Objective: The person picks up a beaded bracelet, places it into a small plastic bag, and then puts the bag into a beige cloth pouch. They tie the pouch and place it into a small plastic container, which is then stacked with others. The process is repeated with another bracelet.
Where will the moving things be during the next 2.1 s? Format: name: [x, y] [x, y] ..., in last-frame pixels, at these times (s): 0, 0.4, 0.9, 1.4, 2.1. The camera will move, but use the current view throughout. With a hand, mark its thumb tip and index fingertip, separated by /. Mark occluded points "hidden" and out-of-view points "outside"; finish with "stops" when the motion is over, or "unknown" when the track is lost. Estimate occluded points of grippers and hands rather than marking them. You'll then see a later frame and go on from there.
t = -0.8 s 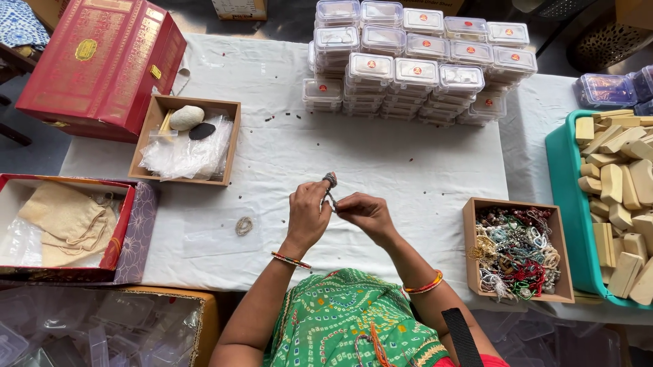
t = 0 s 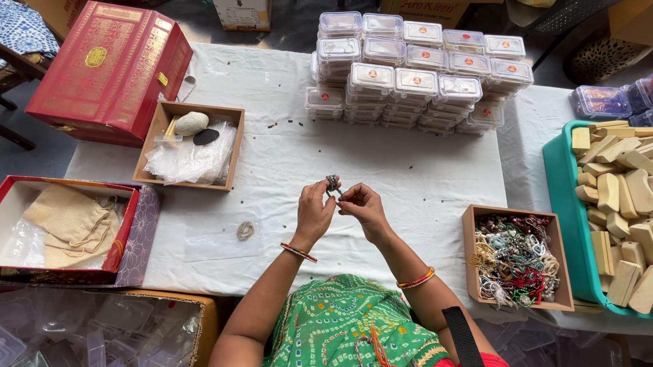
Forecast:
dark beaded bracelet: [333, 185] [333, 197] [335, 202] [339, 203] [321, 212]
left hand: [332, 199]/[338, 181] [339, 209]/[340, 203] [343, 212]/[342, 205] [344, 218]/[343, 204] [327, 216]/[327, 206]
right hand: [342, 201]/[348, 196] [341, 204]/[342, 189] [343, 209]/[336, 193] [342, 209]/[338, 198] [325, 213]/[319, 204]

